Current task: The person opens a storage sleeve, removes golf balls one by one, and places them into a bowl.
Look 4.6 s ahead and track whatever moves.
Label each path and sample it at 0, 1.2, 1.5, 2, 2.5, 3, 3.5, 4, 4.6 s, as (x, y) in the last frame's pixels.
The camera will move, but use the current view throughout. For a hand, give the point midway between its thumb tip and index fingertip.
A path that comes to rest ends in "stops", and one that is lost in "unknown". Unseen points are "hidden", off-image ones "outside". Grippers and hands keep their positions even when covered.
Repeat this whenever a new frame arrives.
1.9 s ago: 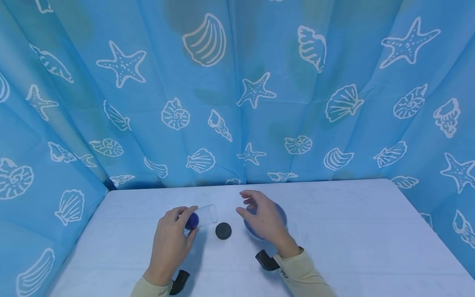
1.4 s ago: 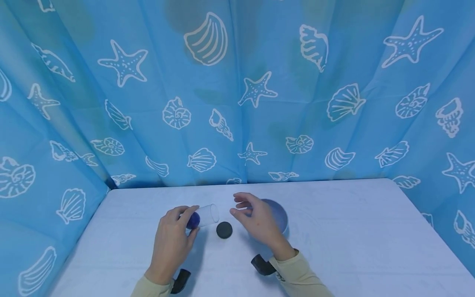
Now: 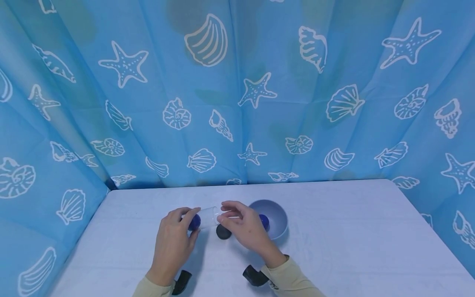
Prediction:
blue golf ball: (193, 222) (193, 222) (193, 222) (192, 221) (191, 220) (206, 220) (217, 220) stops
blue golf ball: hidden hidden hidden hidden hidden (189, 219) (200, 220) stops

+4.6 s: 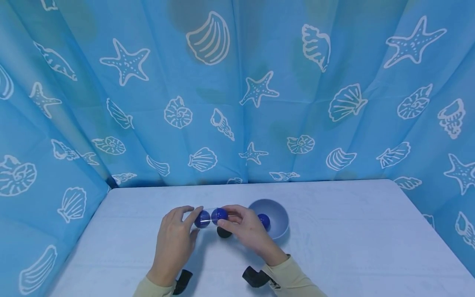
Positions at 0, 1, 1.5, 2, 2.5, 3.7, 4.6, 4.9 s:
blue golf ball: (220, 217) (225, 212) (231, 208) (237, 205) (242, 204) (253, 206) (257, 210) (258, 214)
right hand: (224, 211) (229, 206) (235, 202) (241, 201) (246, 200) (255, 202) (259, 206) (258, 210)

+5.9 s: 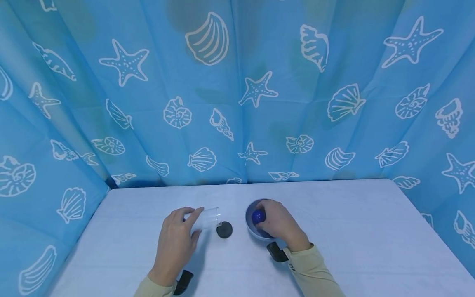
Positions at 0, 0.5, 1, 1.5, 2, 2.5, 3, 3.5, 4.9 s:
right hand: (259, 214) (258, 208) (255, 201) (248, 198) (240, 199) (234, 201) (226, 206) (224, 207) (220, 213)

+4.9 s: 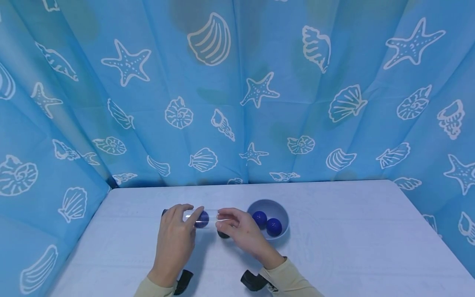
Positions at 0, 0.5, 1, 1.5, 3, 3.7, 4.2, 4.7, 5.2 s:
blue golf ball: (201, 219) (220, 220) (221, 219) (223, 216) (249, 202) (259, 200) (263, 204) stops
right hand: (221, 213) (222, 212) (222, 211) (225, 209) (251, 197) (260, 196) (264, 199) (265, 202) (265, 203)

